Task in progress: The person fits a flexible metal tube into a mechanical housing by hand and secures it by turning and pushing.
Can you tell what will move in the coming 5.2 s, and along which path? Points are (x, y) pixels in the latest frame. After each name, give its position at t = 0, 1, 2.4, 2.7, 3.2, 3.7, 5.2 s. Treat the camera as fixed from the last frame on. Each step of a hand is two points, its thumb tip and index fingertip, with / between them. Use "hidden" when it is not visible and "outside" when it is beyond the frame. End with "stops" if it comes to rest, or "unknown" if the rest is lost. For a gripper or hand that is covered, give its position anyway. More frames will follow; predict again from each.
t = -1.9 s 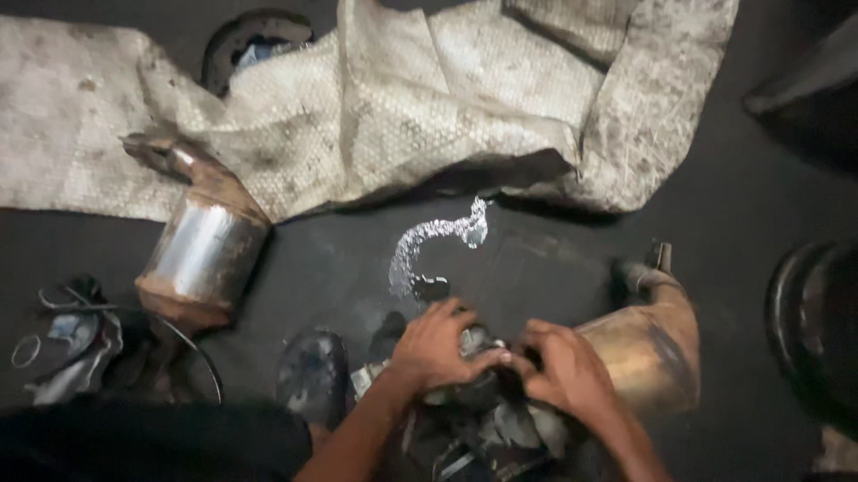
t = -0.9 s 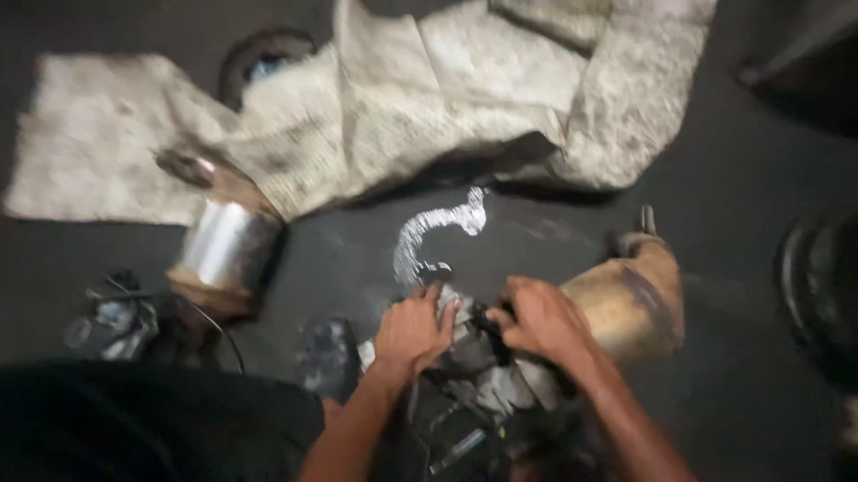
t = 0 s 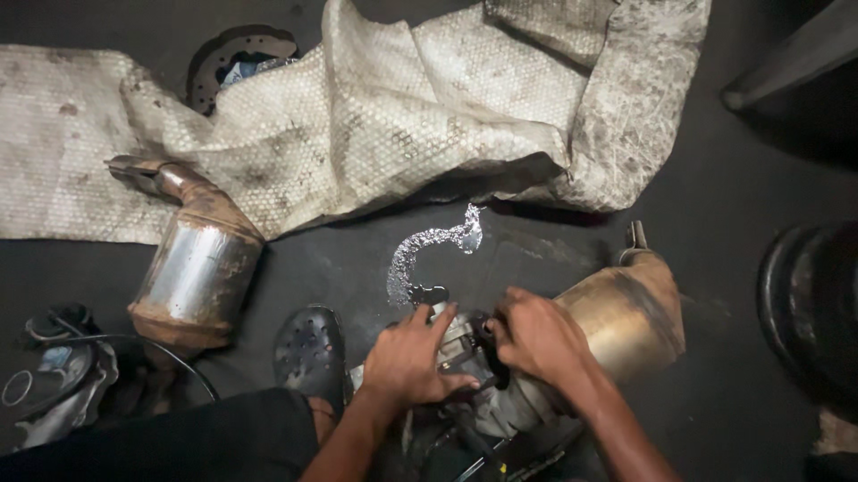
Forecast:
dark flexible metal tube: (492, 353) (496, 350) (496, 346) (496, 341) stops
left hand: (476, 387)/(454, 304) (468, 391)/(474, 348) (460, 389)/(462, 345) (461, 384)/(467, 342) (461, 383)/(470, 346) stops
right hand: (491, 325)/(501, 315) (503, 320)/(511, 314) (504, 324)/(514, 312) (501, 324)/(505, 313) (497, 311)/(509, 303) (501, 310)/(506, 296) (504, 318)/(513, 317)

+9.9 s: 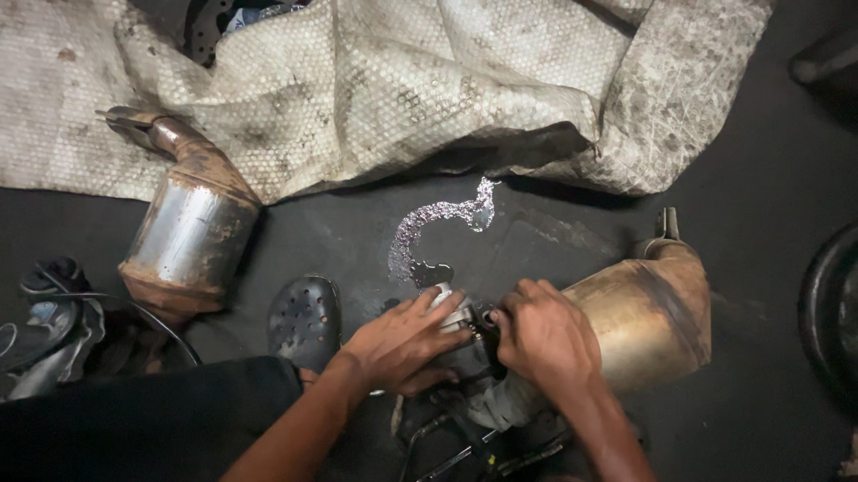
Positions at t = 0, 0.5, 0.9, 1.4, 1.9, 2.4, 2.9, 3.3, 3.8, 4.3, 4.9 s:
dark flexible metal tube: (489, 340) (492, 339) (490, 343) (485, 346) (486, 340) (489, 344) (498, 354) (499, 356) (503, 352) (503, 345) (504, 344)
left hand: (449, 379)/(472, 333) (450, 378)/(463, 328) (445, 383)/(465, 309) (445, 387)/(484, 310) (445, 385)/(483, 300) (441, 401)/(489, 305) (447, 403)/(493, 307) (447, 403)/(503, 319) (452, 404)/(494, 327) (457, 399)/(485, 339) (458, 398)/(478, 339)
right hand: (498, 317)/(507, 313) (501, 321)/(507, 313) (498, 324)/(508, 316) (492, 324)/(494, 312) (497, 324)/(498, 307) (498, 325)/(508, 320) (502, 331)/(510, 323) (507, 339)/(510, 328) (515, 326)/(518, 318) (513, 321)/(525, 321) (513, 318)/(523, 321)

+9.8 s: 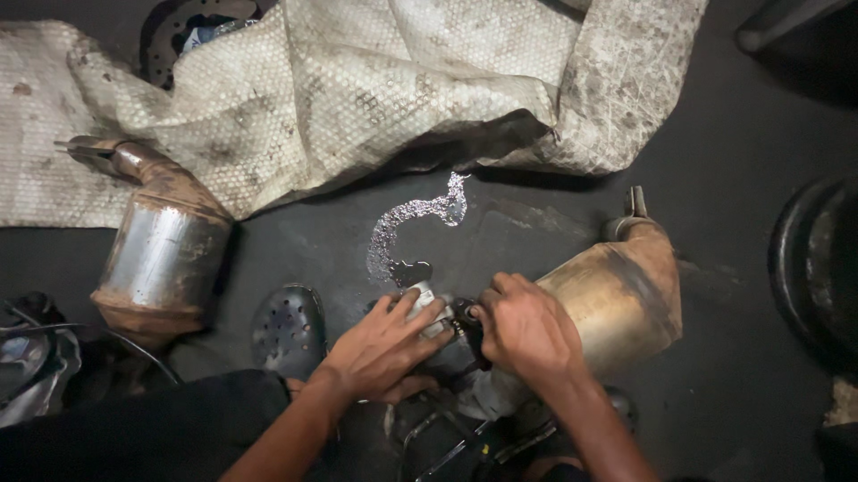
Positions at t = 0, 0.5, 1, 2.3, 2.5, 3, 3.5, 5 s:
dark flexible metal tube: (472, 332) (469, 333) (470, 340) (472, 347) (478, 341) (483, 350) (476, 344) (488, 344)
left hand: (430, 387)/(450, 331) (424, 386)/(449, 330) (427, 387)/(452, 294) (424, 396)/(474, 305) stops
right hand: (478, 314)/(485, 309) (475, 315)/(481, 309) (473, 318)/(480, 309) (477, 328)/(479, 317) (499, 323)/(508, 308) (500, 367)/(500, 354) (478, 355)/(483, 345) (484, 340)/(501, 342)

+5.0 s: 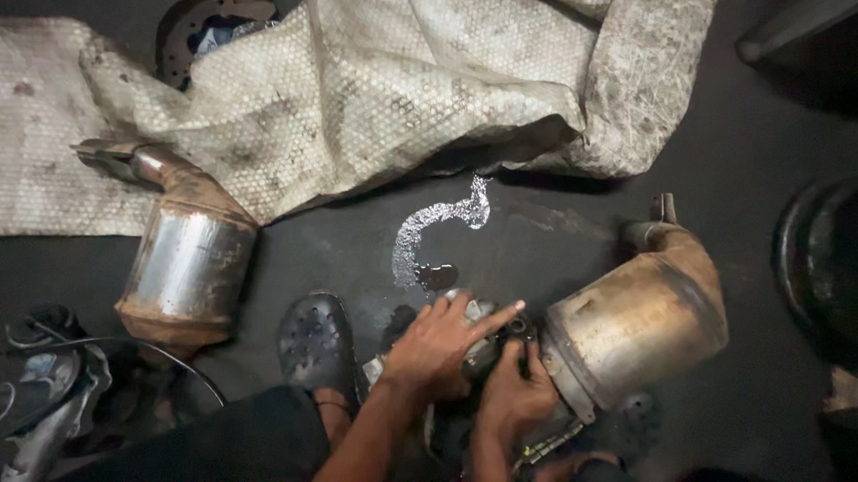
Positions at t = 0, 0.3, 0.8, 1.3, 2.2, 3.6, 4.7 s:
dark flexible metal tube: (519, 343) (524, 345) (529, 344) (533, 340) (539, 338) (539, 342) (544, 335)
left hand: (459, 381)/(518, 304) (477, 371)/(525, 301) (467, 376)/(524, 308) (479, 395)/(523, 298) (473, 373)/(527, 299) (469, 362)/(533, 302) (468, 373)/(528, 295)
right hand: (516, 339)/(531, 341) (518, 337)/(528, 335) (515, 332)/(527, 333) (535, 361)/(536, 348) (513, 332)/(540, 331) (518, 327)/(542, 332) (537, 333)/(537, 332)

